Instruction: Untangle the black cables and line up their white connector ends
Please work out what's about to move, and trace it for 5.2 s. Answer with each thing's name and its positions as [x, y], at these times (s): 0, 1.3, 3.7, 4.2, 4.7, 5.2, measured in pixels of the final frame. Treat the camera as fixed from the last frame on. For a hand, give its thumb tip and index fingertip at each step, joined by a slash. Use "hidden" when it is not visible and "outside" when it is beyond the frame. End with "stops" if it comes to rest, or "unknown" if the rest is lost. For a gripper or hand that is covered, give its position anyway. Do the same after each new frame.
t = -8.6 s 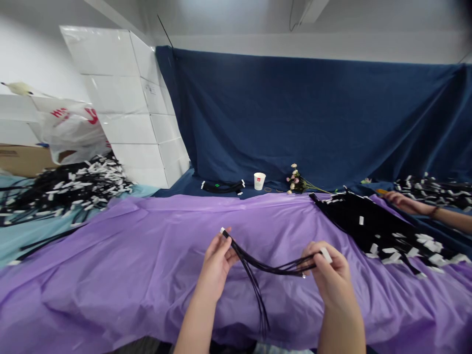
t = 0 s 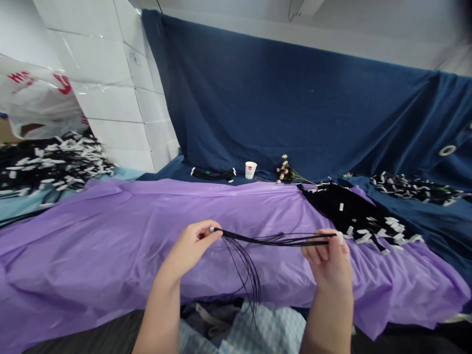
black cable harness with white connectors: [257, 243] [237, 225] [283, 237] [277, 268] [270, 266] [271, 268]
left hand: [223, 231]/[221, 235] [215, 174]/[211, 182] [272, 221]/[281, 199] [264, 208]/[253, 178] [273, 216]/[264, 184] [281, 221]/[268, 186]
right hand: [327, 233]/[312, 233] [297, 261]/[288, 262] [328, 222]/[313, 217] [341, 238]/[325, 225] [301, 234]/[287, 242] [287, 235]/[279, 244]

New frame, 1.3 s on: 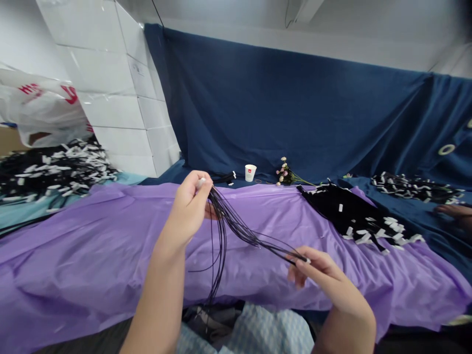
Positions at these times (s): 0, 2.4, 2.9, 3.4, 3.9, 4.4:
black cable harness with white connectors: [236, 226] [280, 238] [274, 267] [267, 265] [269, 268] [268, 270]
left hand: [214, 178]/[211, 186] [267, 221]/[275, 200] [260, 210]/[251, 181] [269, 217]/[261, 187] [277, 222]/[265, 188] [280, 224]/[262, 186]
right hand: [295, 261]/[287, 263] [325, 223]/[311, 218] [335, 238]/[321, 225] [297, 234]/[284, 242] [284, 235]/[276, 244] [278, 238]/[271, 239]

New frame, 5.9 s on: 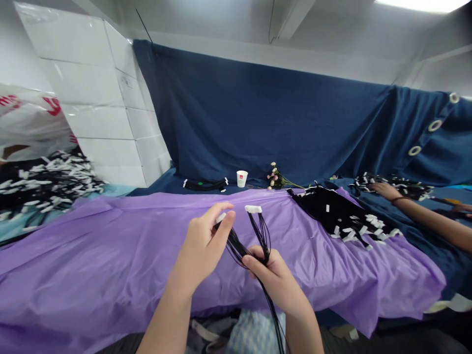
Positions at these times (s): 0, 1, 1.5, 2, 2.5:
black cable harness with white connectors: [245, 250] [234, 268] [230, 270] [236, 266] [207, 226]
left hand: [235, 214]/[236, 209] [225, 208]/[222, 227] [235, 208]/[228, 228] [236, 209]/[233, 225] [189, 197]/[194, 205]
right hand: [243, 255]/[258, 273] [254, 249]/[249, 261] [267, 229]/[261, 235] [267, 232]/[267, 229] [257, 262]/[252, 248]

